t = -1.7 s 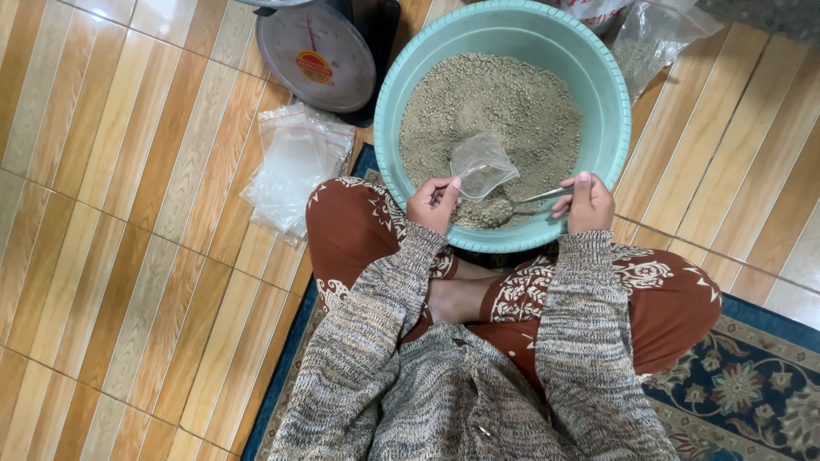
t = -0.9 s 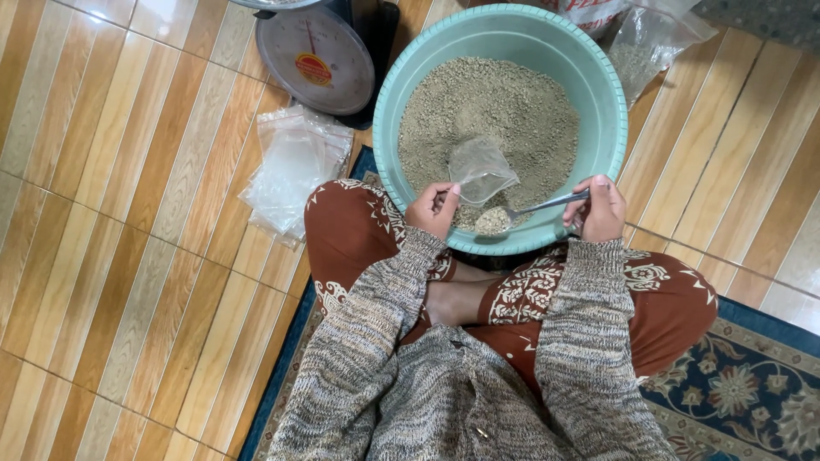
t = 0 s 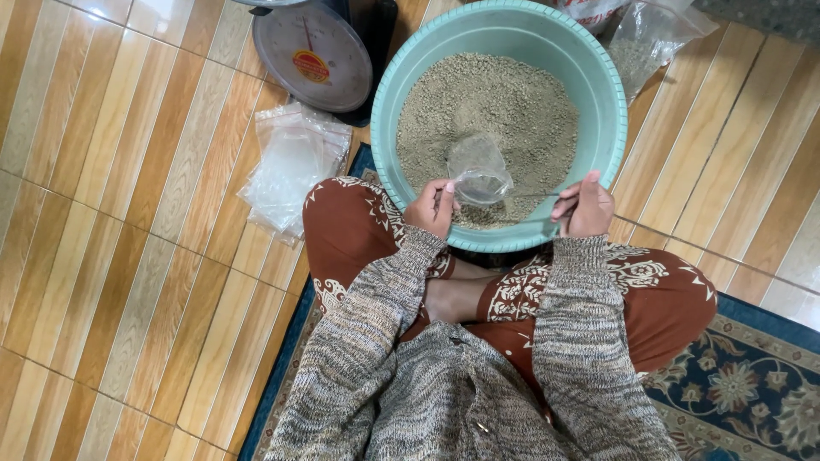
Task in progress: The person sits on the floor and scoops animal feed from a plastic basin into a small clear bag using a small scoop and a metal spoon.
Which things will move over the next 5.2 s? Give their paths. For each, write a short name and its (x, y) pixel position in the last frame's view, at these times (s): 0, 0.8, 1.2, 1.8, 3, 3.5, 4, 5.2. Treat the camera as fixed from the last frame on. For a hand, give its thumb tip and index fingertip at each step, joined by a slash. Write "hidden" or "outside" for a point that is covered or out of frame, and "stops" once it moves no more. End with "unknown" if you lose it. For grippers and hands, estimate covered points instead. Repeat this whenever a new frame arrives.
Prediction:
metal spoon: (523, 196) (522, 203) (520, 202) (531, 203) (545, 211) (522, 190) (570, 201) (543, 160)
right hand: (604, 172)/(571, 189) (544, 176)/(533, 193) (548, 182)/(527, 195) (592, 178)/(563, 187) (621, 179)/(589, 194) (579, 181)/(562, 194) (683, 195)/(641, 204) (566, 171)/(555, 161)

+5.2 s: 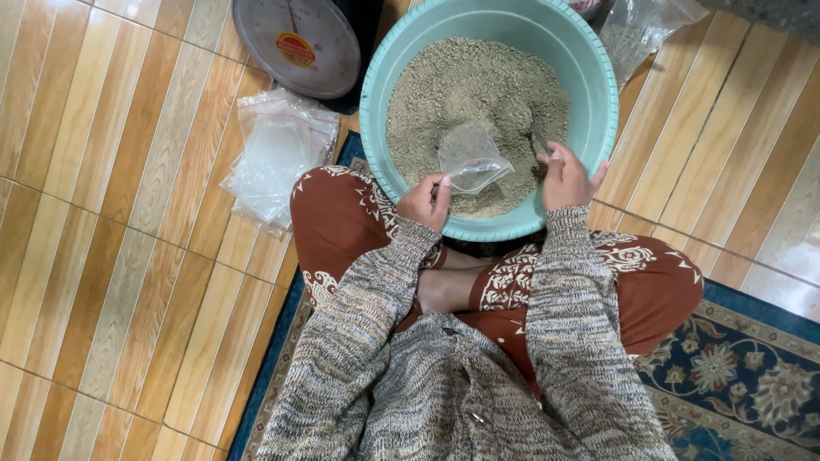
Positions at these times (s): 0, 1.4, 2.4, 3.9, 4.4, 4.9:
metal spoon: (536, 142) (521, 193) (510, 173) (485, 177) (484, 175) (492, 173)
right hand: (559, 154)/(547, 143) (592, 190)/(568, 197) (545, 177)/(532, 169) (506, 180)/(493, 178) (509, 178)/(497, 177) (521, 174)/(511, 169)

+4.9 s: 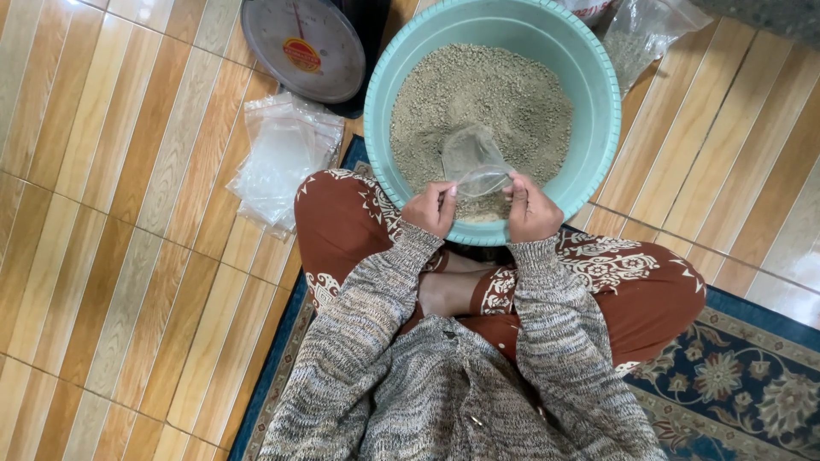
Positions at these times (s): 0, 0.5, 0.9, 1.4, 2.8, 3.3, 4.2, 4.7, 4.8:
metal spoon: (493, 178) (489, 182) (492, 175) (484, 187) (495, 176) (499, 176) (601, 157) (561, 148) (565, 146)
right hand: (522, 178)/(512, 174) (514, 183)/(500, 184) (517, 177)/(509, 179) (510, 186)/(494, 189) (513, 178)/(508, 174) (513, 187)/(506, 179) (668, 185)/(656, 178) (587, 162)/(579, 155) (585, 164)/(578, 157)

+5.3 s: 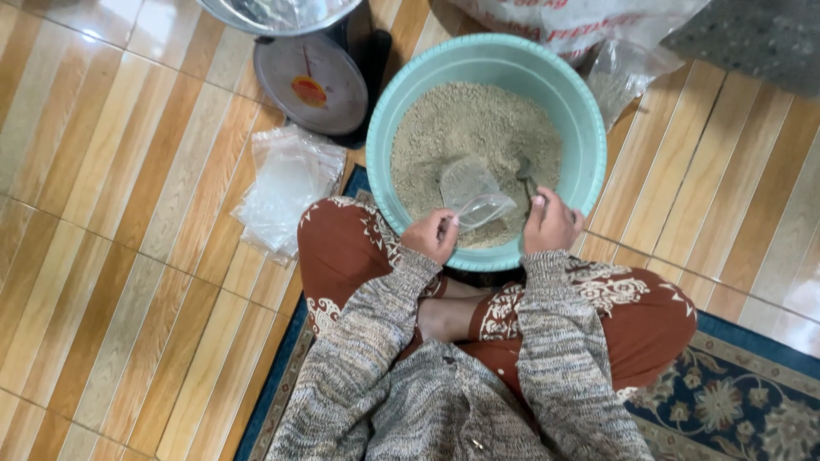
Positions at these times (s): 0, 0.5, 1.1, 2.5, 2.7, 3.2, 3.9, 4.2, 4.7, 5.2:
small clear plastic bag: (474, 193) (477, 190) (462, 213) (479, 203) (479, 203) (470, 200) (481, 199) (481, 197) (476, 197) (474, 196)
metal spoon: (528, 182) (525, 184) (506, 206) (523, 166) (530, 164) (534, 181) (519, 202) (511, 195) (480, 200) (556, 190)
left hand: (455, 215)/(454, 216) (456, 212)/(446, 212) (439, 193)/(442, 203) (454, 198)/(460, 209) (452, 204)/(457, 207) (437, 199)/(446, 209) (453, 198)/(458, 211) (466, 209)/(465, 213) (447, 204)/(454, 211) (444, 203)/(449, 209)
right hand: (541, 197)/(537, 190) (534, 198)/(532, 189) (501, 222)/(499, 213) (563, 170)/(548, 160) (573, 166)/(554, 157) (610, 170)/(585, 166) (580, 187)/(553, 188) (547, 185)/(529, 187) (485, 210)/(484, 203) (633, 173)/(608, 174)

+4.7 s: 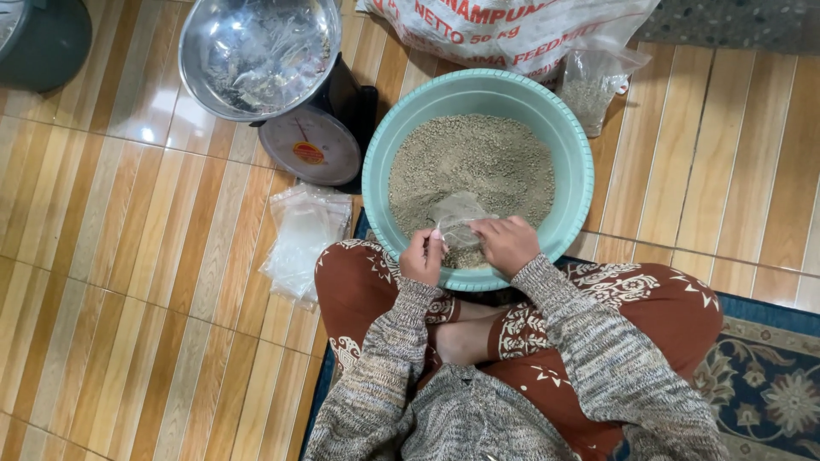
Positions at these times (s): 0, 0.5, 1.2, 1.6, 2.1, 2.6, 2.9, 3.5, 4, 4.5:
metal spoon: (469, 223) (538, 200) (509, 190) (484, 165) (480, 179) (468, 190) (476, 185) (480, 181) (498, 172) (528, 199)
left hand: (432, 231)/(441, 237) (428, 231)/(436, 236) (437, 241)/(439, 225) (441, 248)/(443, 227) (437, 249)/(438, 225) stops
right hand: (475, 231)/(473, 225) (608, 170)/(585, 175) (543, 176)/(535, 178) (520, 182)/(507, 167) (516, 186)/(505, 177) (499, 200)/(492, 190) (513, 184)/(501, 178) (526, 180)/(509, 178) (554, 169)/(531, 169) (609, 167)/(577, 182)

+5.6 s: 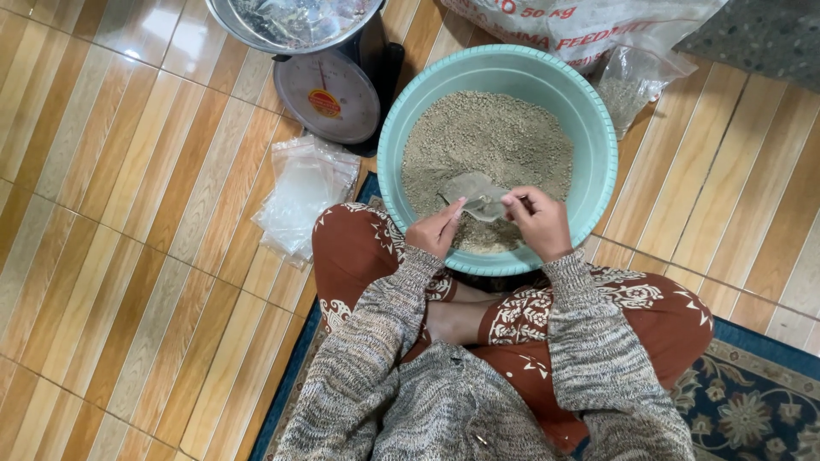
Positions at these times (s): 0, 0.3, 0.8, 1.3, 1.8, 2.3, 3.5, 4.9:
metal spoon: (493, 199) (497, 194) (498, 191) (496, 197) (507, 199) (568, 159) (511, 133) (486, 157)
right hand: (505, 196)/(506, 198) (519, 184)/(519, 188) (510, 192)/(514, 190) (503, 201)/(504, 200) (525, 192)/(521, 193) (612, 162)/(601, 159) (547, 143)/(536, 133) (529, 159)/(517, 152)

